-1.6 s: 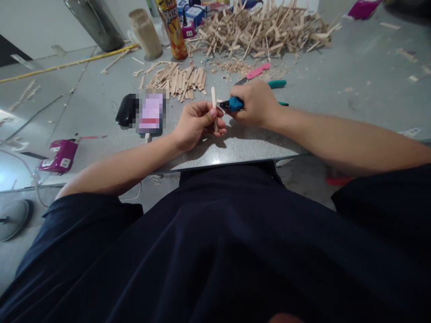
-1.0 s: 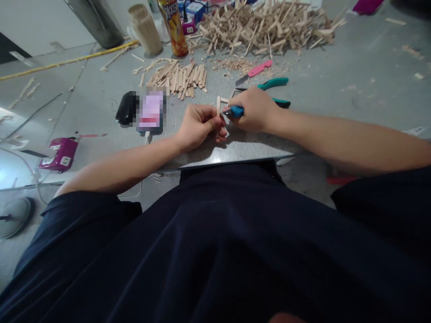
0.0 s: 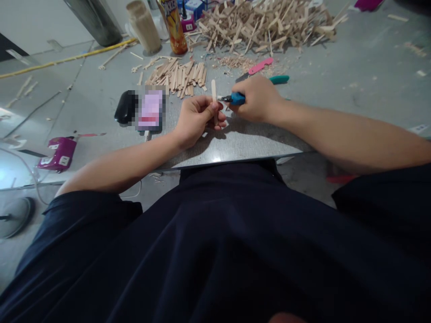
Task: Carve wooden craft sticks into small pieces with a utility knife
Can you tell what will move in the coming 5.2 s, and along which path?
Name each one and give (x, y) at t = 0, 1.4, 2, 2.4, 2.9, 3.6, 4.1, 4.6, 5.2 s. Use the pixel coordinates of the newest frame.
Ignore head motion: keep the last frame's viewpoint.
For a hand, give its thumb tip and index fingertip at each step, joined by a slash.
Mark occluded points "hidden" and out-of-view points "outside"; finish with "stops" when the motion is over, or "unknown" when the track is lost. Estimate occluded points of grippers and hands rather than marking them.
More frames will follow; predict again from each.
blue utility knife: (239, 99) (240, 103) (239, 111) (236, 112) (237, 99) (240, 100) (240, 101) (241, 101) (239, 111)
wooden craft stick: (215, 103) (217, 105) (218, 115) (218, 115) (216, 103) (216, 103) (215, 103) (216, 103) (218, 115)
left hand: (223, 94)/(218, 110) (224, 100)/(215, 109) (231, 112)/(214, 114) (227, 116)/(216, 114) (223, 101)/(213, 106) (223, 97)/(213, 105) (225, 97)/(213, 104) (223, 99)/(213, 105) (230, 110)/(214, 113)
right hand: (221, 108)/(224, 110) (222, 112)/(228, 116) (223, 121)/(225, 121) (220, 124)/(221, 117) (225, 103)/(227, 97) (230, 106)/(234, 107) (225, 110)/(229, 110) (228, 111)/(235, 110) (231, 120)/(236, 120)

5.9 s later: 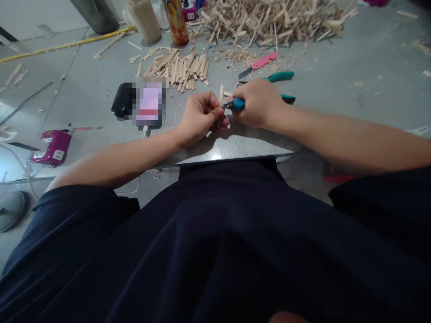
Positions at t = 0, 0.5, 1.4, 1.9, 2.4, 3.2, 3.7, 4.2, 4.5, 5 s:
blue utility knife: (240, 104) (243, 92) (242, 105) (241, 104) (243, 97) (244, 91) (246, 91) (246, 92) (246, 92) (243, 102)
wooden craft stick: (221, 107) (218, 97) (220, 107) (221, 106) (221, 102) (220, 100) (219, 99) (219, 98) (219, 99) (220, 105)
left hand: (231, 105)/(220, 106) (225, 93)/(213, 101) (229, 106)/(216, 108) (233, 101)/(220, 106) (227, 100)/(217, 103) (224, 99)/(217, 103) (227, 95)/(217, 103) (227, 95)/(217, 103) (228, 96)/(217, 104) (232, 102)/(216, 107)
right hand: (228, 108)/(233, 113) (226, 101)/(232, 97) (231, 112)/(235, 119) (225, 106)/(227, 108) (231, 89)/(232, 96) (236, 82)/(235, 82) (233, 89)/(235, 91) (227, 96)/(230, 95) (227, 99)/(230, 97) (230, 109)/(235, 114)

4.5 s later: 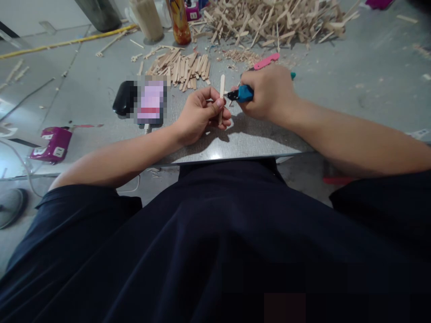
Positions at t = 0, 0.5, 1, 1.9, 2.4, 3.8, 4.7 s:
blue utility knife: (247, 92) (244, 102) (244, 98) (247, 96) (245, 103) (247, 97) (247, 97)
left hand: (230, 96)/(218, 104) (234, 102)/(217, 107) (232, 100)/(220, 104) (230, 101)/(220, 104) (233, 106)/(220, 107) (227, 98)/(219, 103) (232, 99)/(220, 105)
right hand: (229, 99)/(231, 97) (231, 109)/(236, 114) (232, 105)/(239, 112) (236, 103)/(243, 107) (230, 112)/(236, 118) (232, 106)/(233, 107) (238, 103)/(238, 108)

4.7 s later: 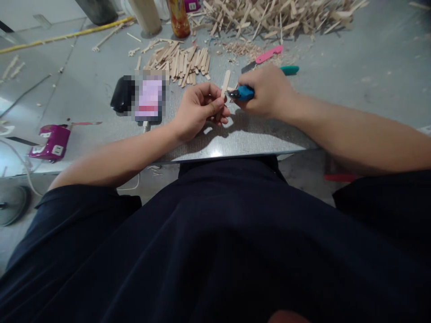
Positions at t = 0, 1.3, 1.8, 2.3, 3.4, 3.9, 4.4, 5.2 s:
blue utility knife: (248, 92) (244, 102) (242, 100) (246, 88) (241, 95) (244, 90) (242, 97) (241, 101)
left hand: (232, 95)/(220, 101) (230, 104)/(220, 105) (231, 102)/(219, 104) (226, 88)/(216, 97) (223, 96)/(215, 100) (224, 93)/(218, 99) (230, 99)/(218, 104) (231, 103)/(219, 105)
right hand: (238, 99)/(239, 104) (228, 113)/(233, 118) (227, 110)/(225, 108) (231, 99)/(227, 96) (223, 104)/(228, 109) (228, 100)/(233, 105) (224, 106)/(243, 107) (227, 109)/(242, 109)

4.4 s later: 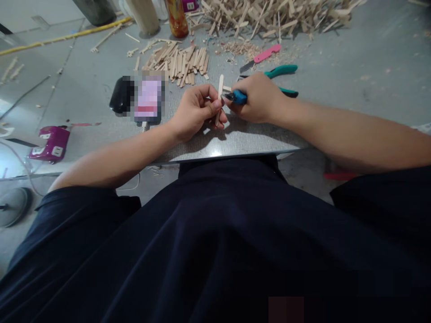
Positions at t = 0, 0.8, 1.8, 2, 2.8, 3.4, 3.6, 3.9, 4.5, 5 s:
right hand: (223, 106)/(242, 107) (225, 109)/(241, 109) (223, 109)/(233, 112) (221, 109)/(226, 111) (222, 108)/(233, 112) (219, 106)/(233, 112) (221, 105)/(234, 111) (225, 104)/(234, 111) (224, 105)/(232, 112) (222, 106)/(228, 111)

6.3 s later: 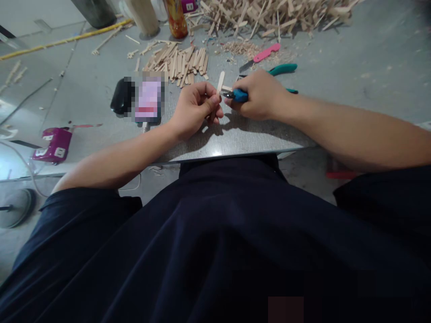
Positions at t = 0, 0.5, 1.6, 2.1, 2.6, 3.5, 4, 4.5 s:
blue utility knife: (242, 95) (240, 103) (244, 71) (247, 72) (314, 92) (272, 127) (267, 126) (267, 125)
wooden craft stick: (218, 93) (218, 102) (227, 137) (210, 146) (216, 142) (224, 145) stops
left hand: (229, 93)/(213, 101) (232, 102)/(213, 107) (222, 125)/(227, 126) (209, 156)/(212, 143) (212, 154)/(219, 138) (221, 156)/(219, 138) stops
right hand: (220, 108)/(224, 113) (219, 116)/(225, 121) (234, 88)/(235, 72) (243, 59)/(230, 45) (249, 82)/(260, 74) (266, 110)/(264, 133) (256, 109)/(259, 134) (254, 111)/(257, 135)

